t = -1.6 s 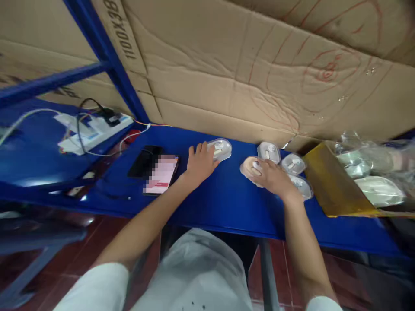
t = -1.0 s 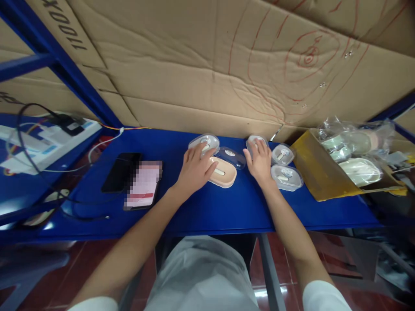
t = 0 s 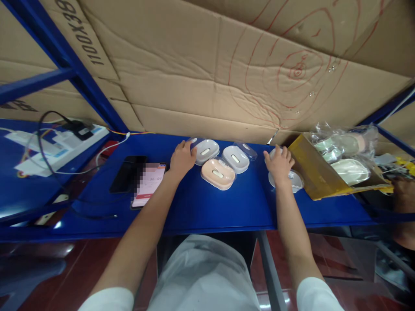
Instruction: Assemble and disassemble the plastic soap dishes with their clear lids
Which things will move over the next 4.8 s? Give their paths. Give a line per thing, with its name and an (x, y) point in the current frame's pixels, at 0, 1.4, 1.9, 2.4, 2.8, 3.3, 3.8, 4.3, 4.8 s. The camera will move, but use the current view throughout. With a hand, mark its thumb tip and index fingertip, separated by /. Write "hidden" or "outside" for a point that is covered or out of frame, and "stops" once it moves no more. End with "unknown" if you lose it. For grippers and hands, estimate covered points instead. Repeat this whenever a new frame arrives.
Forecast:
peach soap dish tray: (218, 174) (218, 174) (218, 174) (218, 174) (229, 180) (227, 176) (218, 158) (199, 166) (199, 166)
grey soap dish tray: (206, 151) (206, 153) (203, 151) (208, 142) (198, 143) stops
grey soap dish tray: (235, 158) (235, 158) (235, 158) (233, 156) (246, 147) (226, 150) stops
grey soap dish tray: (254, 148) (254, 148) (254, 148) (254, 148) (254, 148) (261, 151) (261, 154) (256, 147) (250, 149)
grey soap dish tray: (289, 181) (264, 176) (250, 180) (260, 174) (260, 174) (260, 174) (260, 174) (253, 184) (240, 180)
clear lid with sticker: (191, 144) (168, 145) stops
clear lid with sticker: (290, 179) (271, 170) (279, 176) stops
cream soap dish base: hidden hidden (211, 157) (213, 155) (192, 153) stops
left hand: (195, 148)/(193, 142) (206, 161)/(209, 158) (204, 157)/(205, 156) (215, 160)/(218, 162) (226, 191)/(215, 190) (227, 188)/(232, 186) (218, 165)/(224, 158) (246, 206)/(255, 190) (244, 195)/(244, 186)
right hand: (264, 152)/(274, 146) (266, 168)/(265, 160) (233, 163)/(234, 154) (234, 162)/(231, 159) (258, 148)/(253, 145) (251, 155)/(253, 149) (252, 162)/(254, 152) (264, 146)/(255, 146) (251, 152)/(244, 152)

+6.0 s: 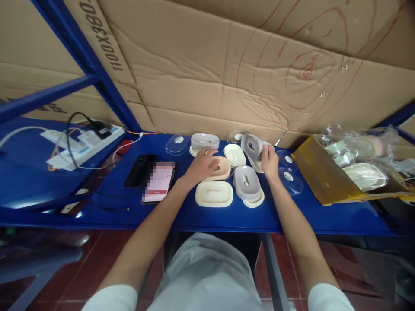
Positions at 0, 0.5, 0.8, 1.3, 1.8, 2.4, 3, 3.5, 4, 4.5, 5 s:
peach soap dish tray: (217, 168) (218, 169) (218, 169) (218, 169) (218, 181) (221, 206) stops
grey soap dish tray: (252, 146) (261, 153) stops
clear lid with sticker: (290, 181) (290, 181) (290, 181) (290, 181) (290, 181) (290, 181) (290, 181) (293, 180) (225, 207) (222, 202) (221, 203)
cream soap dish base: (214, 194) (214, 194) (214, 194) (219, 205) (213, 200) (218, 214) hidden hidden hidden hidden hidden
cream soap dish base: (254, 200) (254, 200) (258, 197) (264, 191) stops
left hand: (217, 160)/(217, 152) (218, 174)/(222, 167) (208, 215)/(213, 204) (215, 225)/(221, 222) (206, 215)/(202, 198) (209, 222)/(208, 218) (208, 224)/(210, 220) (210, 224)/(211, 211) (220, 222)/(220, 195) (213, 223)/(213, 210) (214, 219)/(213, 212)
right hand: (265, 146)/(258, 148) (278, 155)/(274, 153) (255, 209)/(251, 203) (230, 200)/(222, 190) (231, 196)/(219, 192) (234, 225)/(224, 217) (276, 201)/(274, 188) (299, 190)/(306, 182) (244, 231)/(244, 209) (238, 224)/(238, 210) (234, 226)/(235, 212)

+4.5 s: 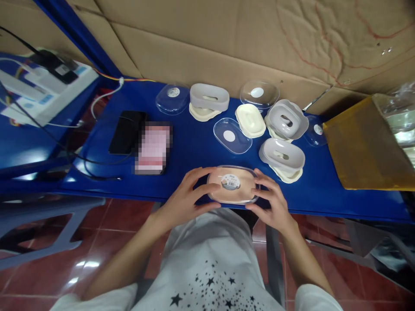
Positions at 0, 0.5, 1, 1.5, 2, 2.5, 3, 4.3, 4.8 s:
peach soap dish tray: (231, 186) (230, 184) (204, 152) (191, 138) stops
grey soap dish tray: (282, 155) (282, 155) (284, 158) (246, 185) (239, 156) (251, 155) (241, 185) (228, 183) (229, 186)
clear lid with sticker: (232, 136) (232, 136) (232, 136) (232, 136) (232, 136) (232, 136) (232, 136) (234, 128) (250, 196)
clear lid with sticker: (231, 183) (229, 183) (203, 150) (187, 134) stops
cream soap dish base: (289, 175) (289, 175) (289, 175) (289, 175) (272, 187) (237, 190) (240, 206) hidden hidden
left hand: (219, 203)/(219, 190) (220, 198)/(218, 191) (198, 164)/(193, 155) (229, 197)/(233, 188) (228, 167)/(228, 163) (221, 201)/(223, 195) (224, 198)/(232, 184) (215, 196)/(217, 193) (229, 209)/(234, 196)
right hand: (247, 205)/(250, 193) (242, 205)/(245, 193) (282, 175)/(288, 161) (249, 202)/(244, 198) (277, 205)/(269, 199) (262, 175)/(257, 163) (253, 205)/(245, 197) (239, 152)/(235, 146) (290, 175)/(274, 174)

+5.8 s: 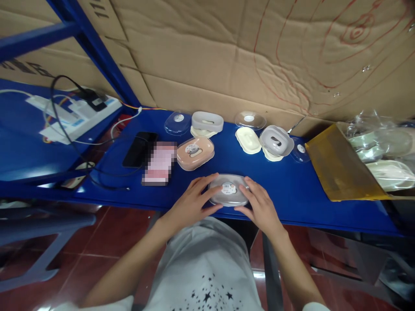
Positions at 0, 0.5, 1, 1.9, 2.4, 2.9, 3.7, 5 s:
grey soap dish tray: (276, 141) (276, 141) (276, 141) (256, 213) (240, 193) (242, 192) (237, 187) (238, 188)
grey soap dish tray: (228, 191) (219, 169) (218, 163) stops
clear lid with sticker: (228, 188) (219, 166) (218, 160) stops
clear lid with sticker: (250, 120) (250, 120) (250, 120) (250, 120) (250, 120) (250, 120) (250, 120) (252, 169)
cream soap dish base: (248, 140) (249, 140) (253, 177) (241, 187) hidden hidden hidden hidden
left hand: (219, 204)/(223, 189) (217, 180)/(213, 168) (226, 187)/(229, 178) (223, 219)/(240, 221) (230, 208)/(229, 194) (230, 206)/(231, 194) (226, 201)/(228, 191) (225, 201)/(227, 184)
right hand: (236, 208)/(239, 185) (251, 165)/(251, 151) (265, 196)/(258, 189) (285, 203)/(278, 203) (255, 205)/(253, 187) (250, 210)/(248, 189) (257, 140)/(262, 128) (269, 172)/(266, 163)

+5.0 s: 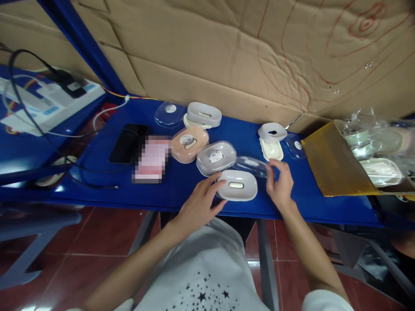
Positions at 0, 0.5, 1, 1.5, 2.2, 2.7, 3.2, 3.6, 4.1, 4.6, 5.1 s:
grey soap dish tray: (237, 185) (236, 188) (235, 188) (234, 189) (232, 187) (233, 188) (237, 188) (225, 155) stops
grey soap dish tray: (272, 132) (272, 132) (272, 132) (272, 132) (272, 132) (272, 132) (272, 132) (272, 132) (272, 132) (270, 138) (276, 163)
grey soap dish tray: (216, 158) (216, 158) (216, 158) (216, 158) (216, 158) (216, 158) (223, 153) (229, 131) stops
clear lid with sticker: (216, 156) (216, 156) (216, 156) (216, 156) (216, 156) (216, 156) (223, 151) (229, 127) stops
clear lid with sticker: (252, 166) (244, 187) (238, 186) (235, 186) (232, 185) (233, 186) (238, 185) (226, 152) stops
cream soap dish base: (272, 150) (272, 150) (272, 150) (272, 150) (272, 150) (272, 150) (272, 150) (272, 150) (266, 164) (261, 175) (252, 190)
left hand: (223, 199)/(226, 182) (223, 201)/(228, 179) (223, 202)/(231, 182) (223, 200)/(229, 181) (222, 200)/(229, 181) (222, 200)/(228, 180) (222, 181)/(219, 160) (227, 193)/(233, 175) (224, 192)/(229, 177) (222, 194)/(228, 184) (240, 201)/(242, 197)
right hand: (268, 169)/(265, 160) (242, 207)/(243, 199) (243, 209)/(237, 205) (237, 206)/(228, 194) (233, 204)/(226, 185) (231, 202)/(223, 186) (238, 203)/(233, 188) (233, 171)/(228, 152) (272, 175)/(269, 172) (266, 149)/(263, 141) (271, 173)/(275, 168)

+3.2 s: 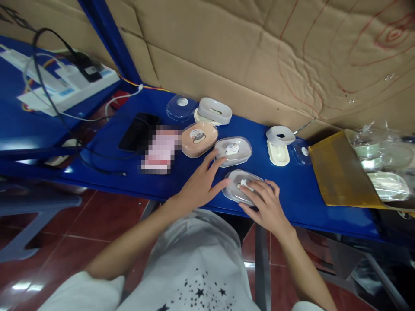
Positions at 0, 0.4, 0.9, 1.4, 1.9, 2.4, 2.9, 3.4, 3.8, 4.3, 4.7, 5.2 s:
grey soap dish tray: (243, 187) (233, 154) stops
grey soap dish tray: (281, 135) (281, 135) (281, 135) (278, 141) (283, 167) (243, 191) (241, 190) (242, 189) (242, 187) (241, 189) (239, 188) (253, 181)
grey soap dish tray: (232, 152) (240, 130) stops
clear lid with sticker: (232, 149) (240, 127) stops
clear lid with sticker: (244, 185) (234, 151) stops
clear lid with sticker: (302, 152) (302, 152) (302, 152) (302, 152) (302, 152) (302, 152) (302, 152) (302, 152) (296, 165) (243, 188) (242, 187) (256, 180)
cream soap dish base: (278, 154) (278, 154) (273, 167) (268, 178) (257, 191) (242, 208) hidden hidden hidden hidden hidden hidden
left hand: (229, 180)/(228, 158) (233, 192)/(240, 174) (229, 190)/(235, 176) (227, 192)/(234, 183) (244, 201)/(246, 197) (230, 200)/(238, 188) (227, 200)/(233, 193) (227, 201)/(231, 193) (226, 200)/(232, 194) (227, 201)/(234, 179) (227, 200)/(233, 180) (211, 165)/(211, 147)
right hand: (242, 203)/(240, 187) (240, 171)/(237, 151) (277, 178)/(275, 175) (273, 152)/(271, 144) (277, 177)/(281, 172) (244, 212)/(239, 198) (241, 210)/(235, 197) (288, 171)/(293, 157) (288, 169)/(298, 161) (240, 209)/(239, 189) (238, 207)/(236, 188) (255, 196)/(254, 181)

